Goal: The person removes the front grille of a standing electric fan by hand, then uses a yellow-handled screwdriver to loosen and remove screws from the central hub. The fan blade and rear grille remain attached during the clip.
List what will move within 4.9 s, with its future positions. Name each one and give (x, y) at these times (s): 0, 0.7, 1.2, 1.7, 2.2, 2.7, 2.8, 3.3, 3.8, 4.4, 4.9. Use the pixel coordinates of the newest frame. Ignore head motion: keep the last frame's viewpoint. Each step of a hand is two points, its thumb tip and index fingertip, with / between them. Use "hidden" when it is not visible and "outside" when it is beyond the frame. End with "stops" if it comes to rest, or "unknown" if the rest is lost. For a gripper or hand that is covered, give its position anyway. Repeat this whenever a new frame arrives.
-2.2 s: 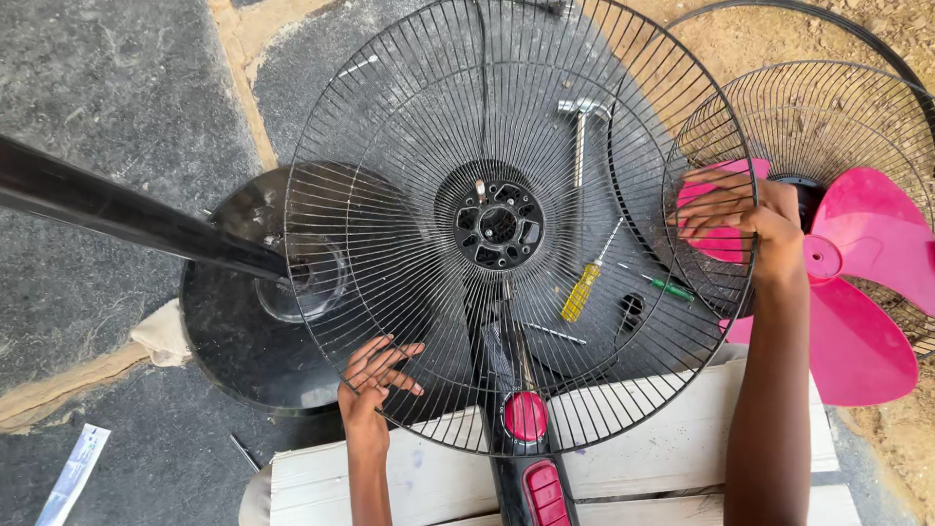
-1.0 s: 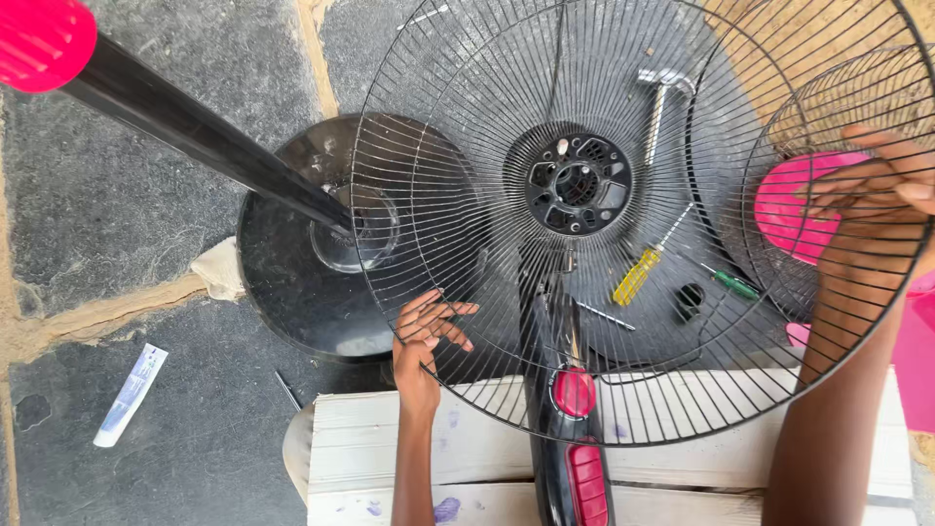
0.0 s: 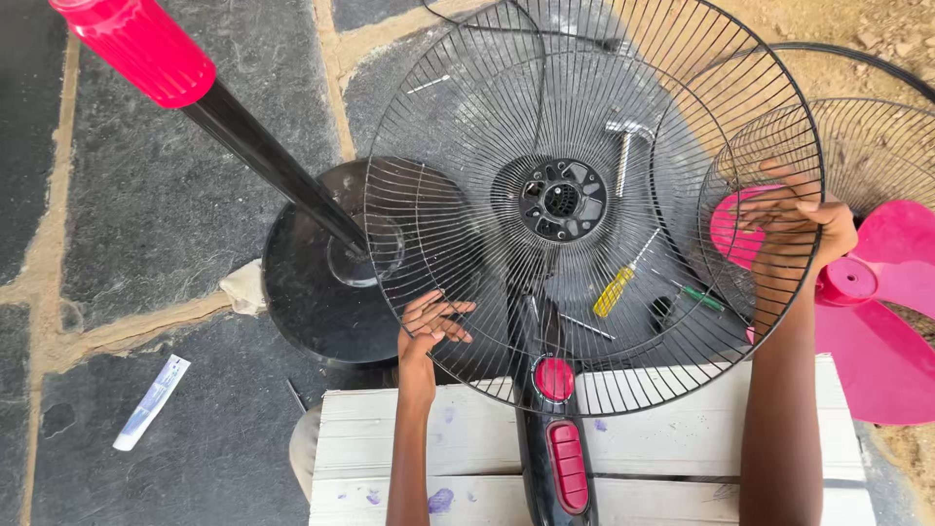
black wire fan grille with open hub: (562, 200) (565, 189) (564, 192) (562, 197) (558, 197) (563, 197) (562, 197) (566, 197) (563, 183) (569, 179) (580, 160)
left hand: (436, 333)/(441, 292) (440, 299)/(422, 263) (450, 312)/(428, 271) (453, 316)/(428, 276) (433, 309)/(442, 286) (432, 318)/(446, 282) (435, 320)/(448, 283) (447, 324)/(461, 292) (446, 320)/(456, 289) (453, 318)/(454, 281) (432, 311)/(438, 268)
right hand: (814, 207)/(791, 198) (791, 204)/(757, 187) (787, 207)/(755, 192) (769, 206)/(737, 192) (793, 178)/(764, 168) (775, 185)/(764, 172) (771, 186)/(760, 183) (759, 202)/(753, 191) (778, 190)/(763, 162) (782, 201)/(773, 176) (820, 192)/(794, 164)

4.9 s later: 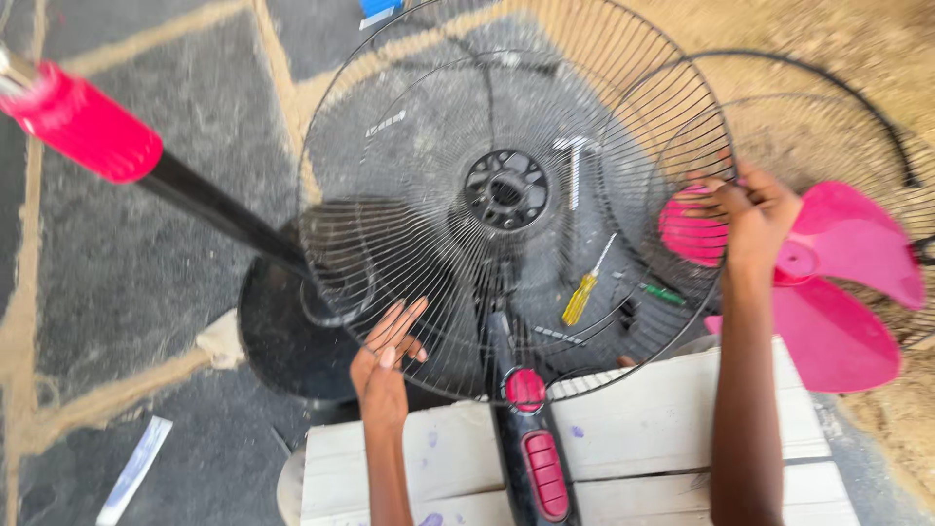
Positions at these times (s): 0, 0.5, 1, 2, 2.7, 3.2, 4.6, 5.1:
black wire fan grille with open hub: (507, 190) (681, 165) (780, 184) (779, 235) stops
yellow-handled screwdriver: (586, 286) (586, 286) (586, 286) (586, 286) (586, 286) (575, 306) (489, 257) (479, 274)
black fan motor body with pink controls: (508, 336) (508, 336) (508, 336) (508, 336) (503, 337) (488, 343) (469, 392) (474, 401)
left hand: (389, 346)/(395, 304) (563, 255)/(570, 232) (674, 222)/(680, 222) (587, 258)/(581, 218) (521, 328)/(465, 298) (508, 349)/(462, 310) (495, 352)/(456, 282) (498, 351)/(463, 285)
right hand: (736, 195)/(710, 172) (798, 222)/(759, 196) (657, 220)/(638, 221) (544, 288)/(547, 285) (595, 270)/(603, 268) (578, 312)/(567, 299) (504, 281)/(507, 236) (497, 306)/(496, 258)

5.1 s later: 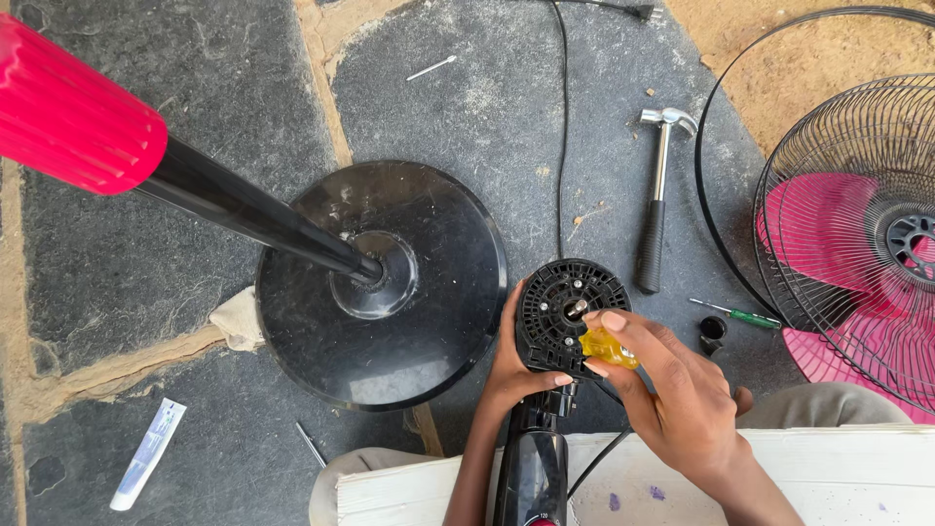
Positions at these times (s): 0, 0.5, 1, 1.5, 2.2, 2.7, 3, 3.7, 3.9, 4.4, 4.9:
yellow-handled screwdriver: (605, 346) (612, 343) (606, 344) (607, 334) (588, 357) (591, 355) (596, 352) (619, 363) (596, 350) (606, 345) (617, 342)
left hand: (568, 377)/(521, 281) (570, 380)/(524, 284) (570, 379)/(524, 285) (576, 362)/(559, 309) (587, 345)/(562, 333) (606, 359)/(583, 330) (589, 371)/(588, 329) (593, 373)/(613, 343) (599, 363)/(592, 320) (597, 361)/(598, 322) (601, 361)/(604, 321)
right hand: (600, 360)/(622, 314) (608, 357)/(634, 308) (586, 358)/(610, 309) (585, 352)/(608, 303) (572, 384)/(591, 337) (582, 376)/(602, 331) (583, 367)/(618, 326) (596, 380)/(675, 290) (591, 365)/(667, 312) (592, 370)/(635, 315) (590, 365)/(637, 302)

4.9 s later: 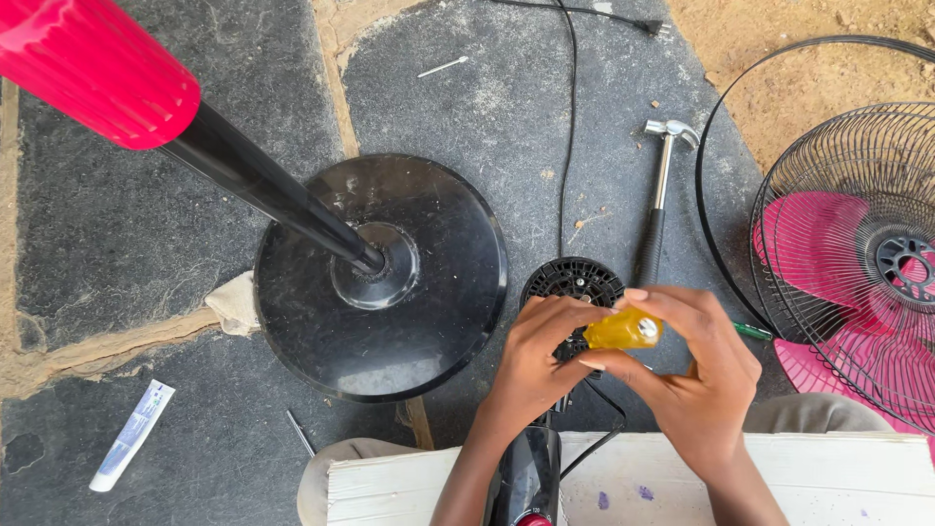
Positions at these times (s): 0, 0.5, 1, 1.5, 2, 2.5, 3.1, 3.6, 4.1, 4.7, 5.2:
yellow-handled screwdriver: (618, 330) (603, 330) (587, 317) (597, 321) (600, 335) (611, 343) (611, 338) (616, 346) (588, 336) (724, 372) (833, 370)
left hand: (599, 351)/(604, 313) (602, 347)/(594, 313) (599, 342)/(582, 311) (578, 342)/(579, 307) (579, 356)/(586, 317) (587, 346)/(586, 325) (589, 348)/(585, 325) (584, 351)/(590, 328) (577, 349)/(574, 326) (580, 338)/(568, 328) (580, 359)/(564, 348)
right hand: (591, 351)/(641, 291) (584, 349)/(620, 290) (578, 352)/(607, 282) (586, 349)/(614, 294) (600, 353)/(628, 295) (579, 364)/(628, 315) (608, 354)/(641, 318) (611, 363)/(650, 315) (595, 385)/(659, 315) (788, 399)/(822, 365) (933, 399)/(905, 343)

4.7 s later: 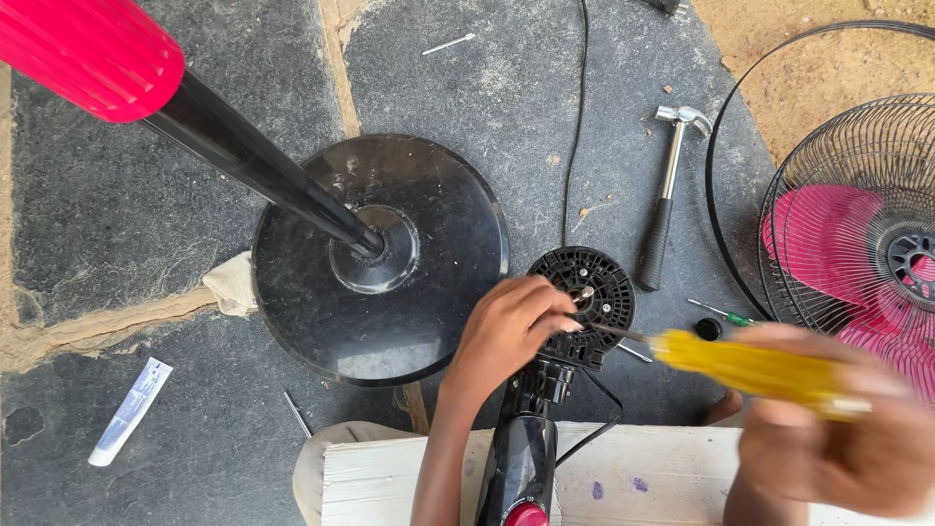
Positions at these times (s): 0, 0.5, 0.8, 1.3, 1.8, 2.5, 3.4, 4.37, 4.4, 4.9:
yellow-handled screwdriver: (723, 362) (834, 361) (829, 358) (801, 344) (787, 343) (792, 315) (885, 288) (803, 299) (797, 301) (596, 333)
small silver screw: hidden hidden hidden (573, 331) (574, 332) (589, 365) hidden hidden hidden hidden
left hand: (576, 323)/(563, 312) (575, 343)/(559, 332) (570, 335)/(564, 332) (559, 335)/(563, 333) (572, 333)/(566, 331) (592, 373)/(583, 367) (574, 338)/(580, 314) (626, 404)/(621, 369) (627, 377)/(617, 337) (556, 322)/(556, 312)
right hand: (788, 392)/(826, 358) outside/(911, 337) (910, 381)/(899, 330) (849, 348)/(863, 313) (826, 331)/(874, 315) (836, 307)/outside (882, 270)/outside (862, 294)/(897, 274) (863, 302)/(896, 280) (605, 364)/(646, 300)

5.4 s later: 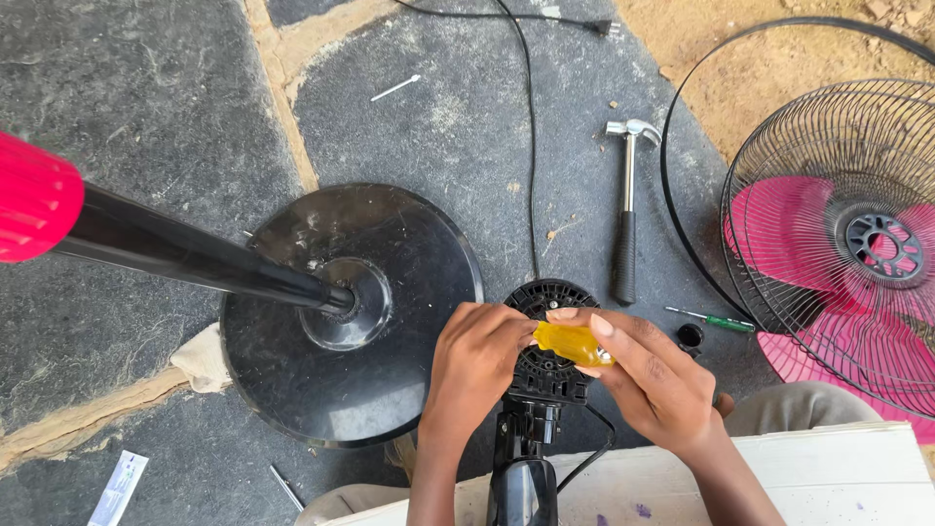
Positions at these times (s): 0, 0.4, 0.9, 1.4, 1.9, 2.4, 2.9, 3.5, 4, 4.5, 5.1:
yellow-handled screwdriver: (565, 340) (570, 341) (572, 338) (530, 308) (569, 319) (556, 351) (563, 342) (563, 326) (580, 334) (561, 344) (570, 314)
left hand: (527, 337)/(528, 330) (529, 338)/(530, 333) (536, 342)/(532, 335) (521, 325)/(509, 322) (532, 335)/(530, 334) (538, 345)/(534, 336) (546, 346)/(543, 332) (541, 339)/(540, 339) (548, 343)/(551, 332) (547, 346)/(534, 338) (559, 343)/(531, 329)
right hand: (590, 360)/(598, 316) (595, 352)/(605, 309) (590, 346)/(599, 305) (529, 332)/(531, 271) (550, 343)/(584, 283) (529, 377)/(566, 318) (557, 364)/(560, 311) (551, 343)/(580, 298) (559, 344)/(597, 306) (530, 380)/(544, 306) (540, 324)/(600, 290)

